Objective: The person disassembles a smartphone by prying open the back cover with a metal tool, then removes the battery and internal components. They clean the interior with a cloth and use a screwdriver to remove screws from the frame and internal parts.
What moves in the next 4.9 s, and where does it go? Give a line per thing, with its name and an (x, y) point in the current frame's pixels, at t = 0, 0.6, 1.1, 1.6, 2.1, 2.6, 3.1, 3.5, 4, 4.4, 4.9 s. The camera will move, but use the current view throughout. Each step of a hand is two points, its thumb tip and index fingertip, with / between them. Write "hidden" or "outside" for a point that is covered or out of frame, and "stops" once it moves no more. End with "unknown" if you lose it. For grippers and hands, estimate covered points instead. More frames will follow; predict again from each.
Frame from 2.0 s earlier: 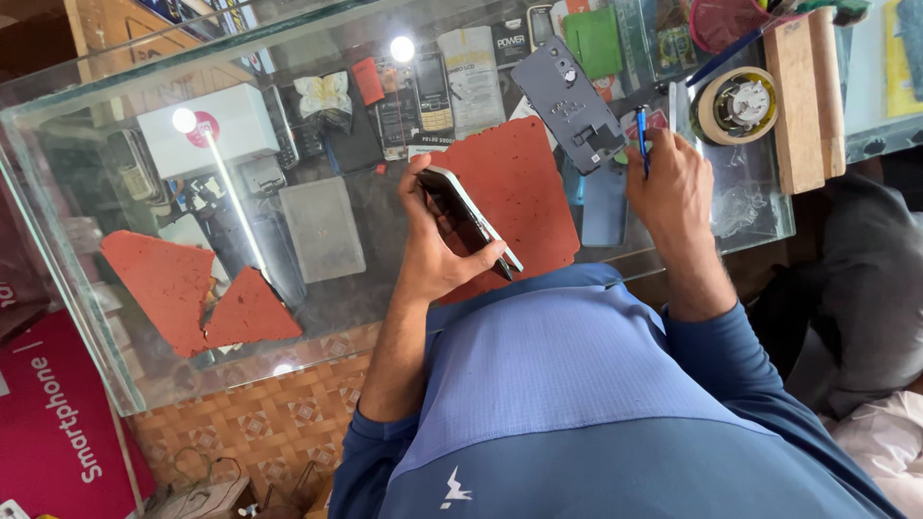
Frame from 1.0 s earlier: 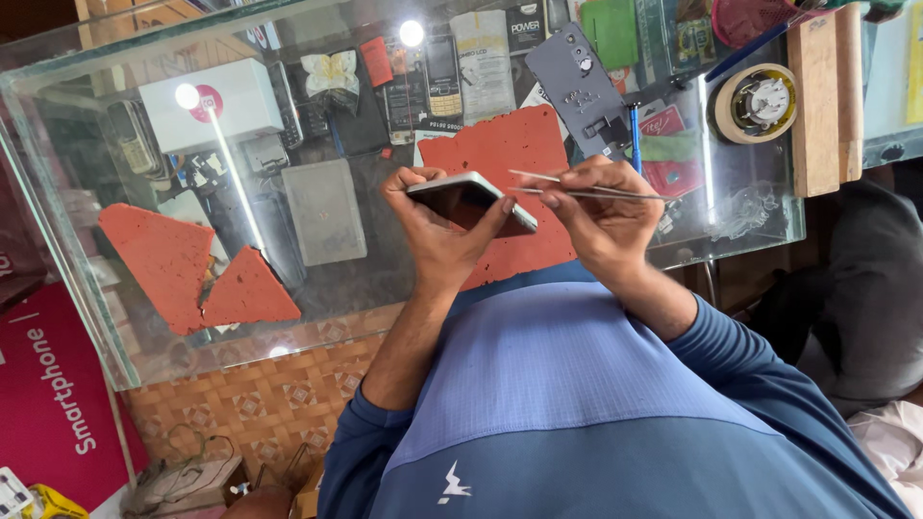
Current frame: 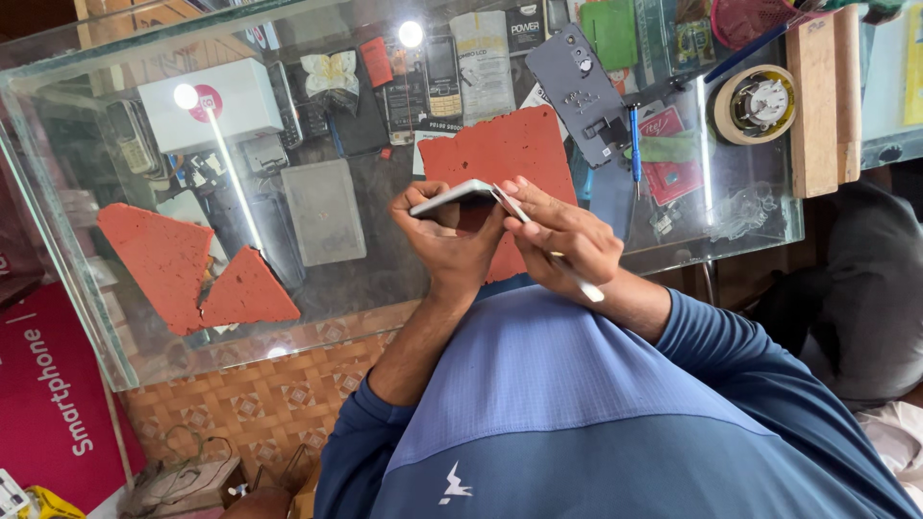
smartphone body: (459, 202) (472, 219) (496, 222) (485, 209) (471, 204) (476, 244) (484, 241) (489, 240) stops
phone mid-frame with silver rim: (459, 193) (472, 216) (496, 219) (485, 205) (471, 195) (469, 245) (500, 241) (511, 242) (516, 247) stops
metal tweezers: (548, 245) (611, 224) (623, 220) (593, 211) (637, 212) (554, 226) (583, 201) (548, 174) (537, 172) stops
left hand: (507, 208)/(432, 193) (527, 225)/(450, 208) (541, 218)/(474, 208) (533, 218)/(458, 189) (518, 216)/(446, 170) (439, 218)/(461, 146) (507, 249)/(470, 148) (525, 248)/(474, 151) (531, 246)/(480, 149) stops
right hand: (509, 217)/(535, 227) (562, 225)/(591, 211) (569, 217)/(590, 210) (544, 212)/(572, 200) (594, 201)/(609, 189) (543, 216)/(534, 182) (540, 223)/(550, 203) (508, 200)/(516, 185) (504, 190)/(514, 185) stops

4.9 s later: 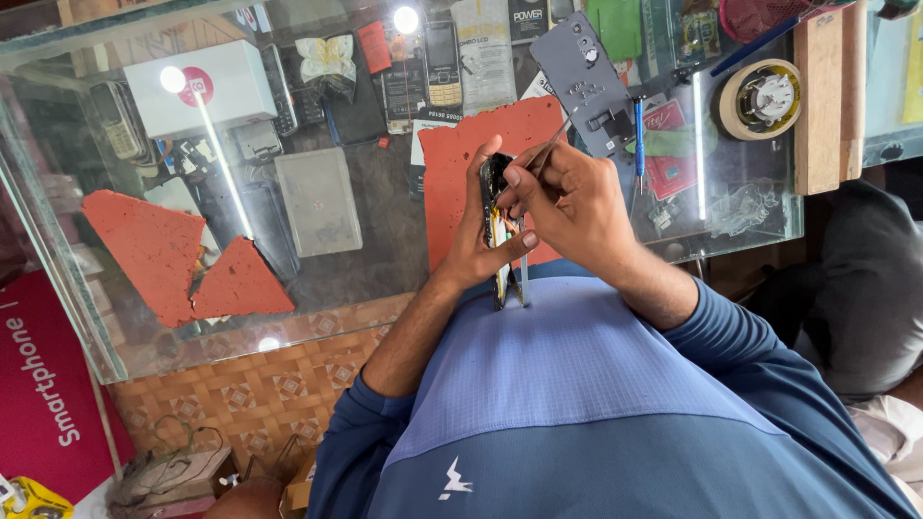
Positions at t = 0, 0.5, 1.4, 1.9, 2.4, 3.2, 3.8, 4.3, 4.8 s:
smartphone body: (498, 231) (503, 232) (480, 228) (482, 225) (482, 225) (476, 212) (471, 214) (484, 207) (508, 209)
phone mid-frame with silver rim: (522, 238) (527, 234) (514, 214) (521, 201) (522, 202) (605, 75) (594, 87) (618, 88) (623, 86)
white battery with yellow edges: (499, 238) (503, 241) (487, 248) (492, 242) (491, 241) (485, 227) (481, 228) (493, 223) (516, 230)
metal tweezers: (545, 154) (544, 135) (688, 92) (680, 121) hidden hidden hidden hidden hidden
thin blue screwdriver: (639, 138) (639, 138) (639, 138) (654, 130) (709, 106) hidden hidden (695, 121) (695, 121)
grey phone back cover: (584, 84) (584, 84) (584, 84) (584, 84) (584, 84) (584, 84) (598, 101) (622, 102) (629, 104)
left hand: (537, 236)/(489, 140) (542, 239)/(503, 141) (506, 218)/(471, 140) (502, 208)/(468, 133) (502, 216)/(469, 136) (471, 199)/(478, 140) (466, 205)/(477, 150) (495, 198)/(495, 151) (526, 207)/(515, 164)
right hand: (512, 173)/(520, 173) (516, 157)/(522, 172) (669, 110)/(682, 120) (635, 157)/(659, 147) (692, 137)/(711, 140) (653, 106)/(657, 98) (581, 157)/(644, 75) (606, 145)/(662, 87) (533, 187)/(557, 151)

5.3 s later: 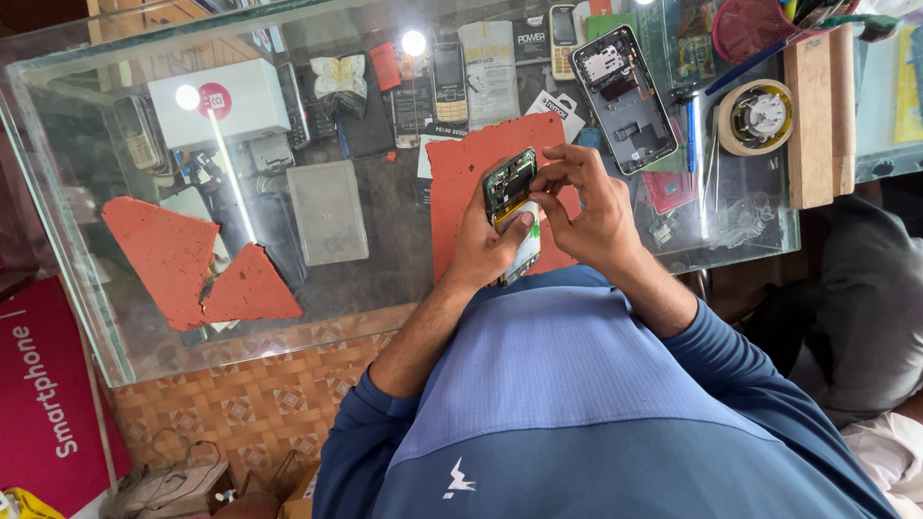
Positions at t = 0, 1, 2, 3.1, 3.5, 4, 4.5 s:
smartphone body: (512, 216) (481, 202) (508, 192) (508, 182) (497, 173) (517, 202) (519, 195)
white battery with yellow edges: (521, 236) (494, 216) (506, 197) (518, 180) (557, 183) (615, 170) (583, 198)
left hand: (529, 217)/(517, 163) (453, 170)/(480, 145) (499, 210)/(500, 184) (471, 188)/(482, 177) (460, 186)/(468, 171) (493, 189)/(493, 176) (506, 194)/(524, 193)
right hand: (537, 194)/(550, 149) (518, 214)/(529, 202) (531, 168)/(527, 205) (526, 177)/(531, 212) (566, 186)/(577, 194) (608, 175)/(607, 155) (573, 199)/(585, 183)

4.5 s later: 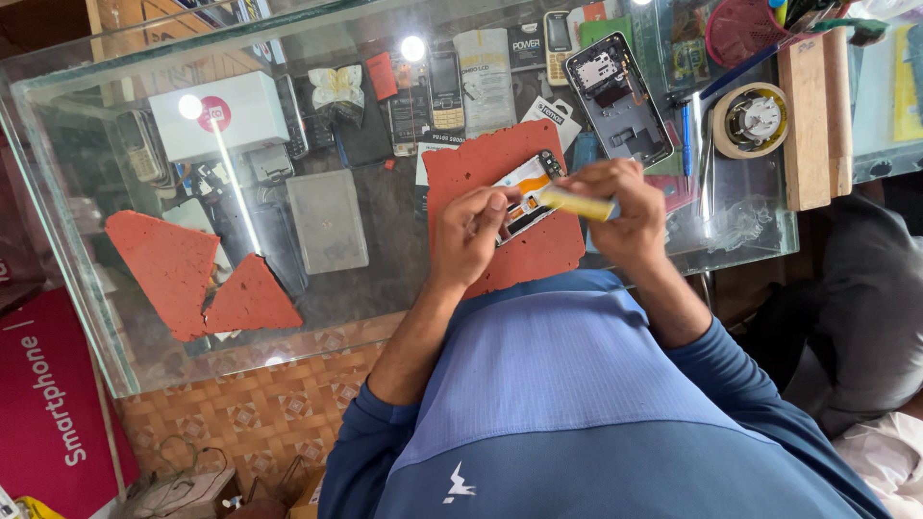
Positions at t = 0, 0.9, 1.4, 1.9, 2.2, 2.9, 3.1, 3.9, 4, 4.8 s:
smartphone body: (516, 198) (516, 198) (504, 202) (498, 205) (500, 206) (500, 197) (506, 194) (498, 189) (493, 183) (456, 134)
phone mid-frame with silver rim: (617, 102) (617, 102) (617, 102) (617, 102) (613, 100) (588, 114) (520, 161) (457, 213) (451, 213) (482, 209)
white battery with yellow edges: (575, 202) (438, 189) (336, 213) stops
left hand: (500, 199)/(518, 197) (423, 193)/(426, 191) (316, 213)/(307, 205) (459, 235)/(416, 176) (485, 243)/(462, 173) (486, 204)/(464, 164) (484, 195)/(468, 157) (429, 197)/(424, 177) (417, 198)/(418, 180) (466, 198)/(442, 170)
right hand: (567, 202)/(579, 186) (555, 194)/(552, 162) (550, 218)/(544, 148) (580, 185)/(623, 124) (608, 162)/(675, 95) (592, 179)/(650, 105) (538, 223)/(579, 145) (531, 229)/(527, 164) (521, 218)/(519, 164) (602, 272)/(606, 255)

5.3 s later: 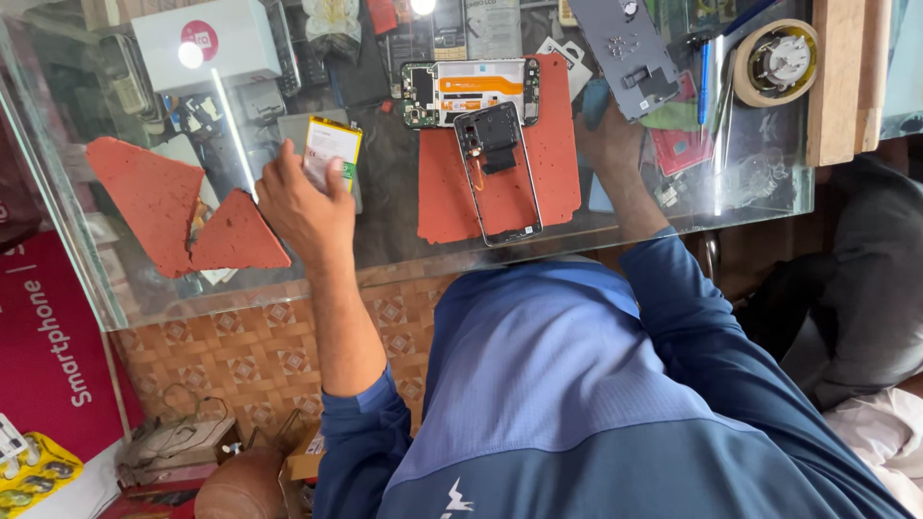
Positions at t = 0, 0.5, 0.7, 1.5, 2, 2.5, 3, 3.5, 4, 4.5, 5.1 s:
smartphone body: (470, 91) (470, 91) (470, 91) (470, 91) (470, 91) (470, 91) (463, 105) (451, 111) (411, 153) (509, 191) (486, 194)
phone mid-frame with silver rim: (498, 173) (498, 173) (496, 179) (495, 188) (497, 194) (497, 200) (497, 200) (497, 200) (508, 126) (456, 44) (460, 51)
white battery with yellow edges: (330, 154) (325, 182) stops
light blue electric rotary tool: (594, 104) (606, 114) (610, 130) (759, 299) (604, 152) (594, 176) stops
light green cloth: (674, 117) (674, 117) (674, 117) (674, 117) (674, 117) (674, 117) hidden hidden hidden (542, 67) (550, 169)
left hand: (337, 160)/(289, 141) (478, 161)/(427, 128) (493, 161)/(446, 121) (469, 179)/(456, 154) (475, 190)/(445, 152) (407, 151)/(405, 95) (431, 152)/(410, 77) (440, 167)/(396, 124) (397, 232)/(344, 204) (490, 238)/(465, 199) (543, 220)/(531, 177)
right hand: (576, 116)/(613, 78) (596, 124)/(616, 102) (600, 135)/(626, 110) (730, 316)/(724, 286) (582, 152)/(620, 113) (682, 268)/(688, 266) (672, 140)/(692, 97) (653, 290)/(650, 289) (531, 120)/(545, 121) (548, 50)/(538, 4) (577, 131)/(565, 127)

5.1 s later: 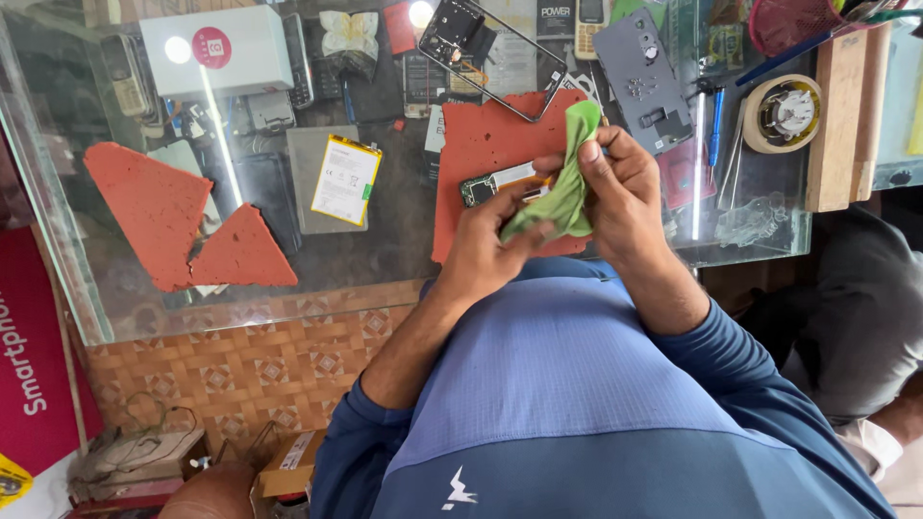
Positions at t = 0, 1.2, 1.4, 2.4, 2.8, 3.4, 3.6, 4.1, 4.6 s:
smartphone body: (508, 183) (508, 183) (508, 183) (508, 183) (508, 183) (508, 183) (508, 183) (508, 183) (478, 201)
light green cloth: (564, 180) (546, 178) (540, 230) (556, 215) (559, 222) (544, 212) (553, 212) (502, 222) (493, 234)
left hand: (555, 227)/(544, 187) (541, 223)/(523, 189) (549, 220)/(541, 212) (529, 211)/(529, 202) (527, 212)/(534, 210) (512, 196)/(519, 196) (505, 193)/(515, 191) (472, 219)/(465, 201) (474, 240)/(452, 179)
right hand: (592, 146)/(579, 142) (568, 206)/(563, 180) (569, 202)/(574, 183) (556, 211)/(557, 196) (564, 218)/(555, 208) (526, 205)/(538, 193) (521, 207)/(528, 196) (489, 226)/(489, 214) (483, 238)/(486, 225)

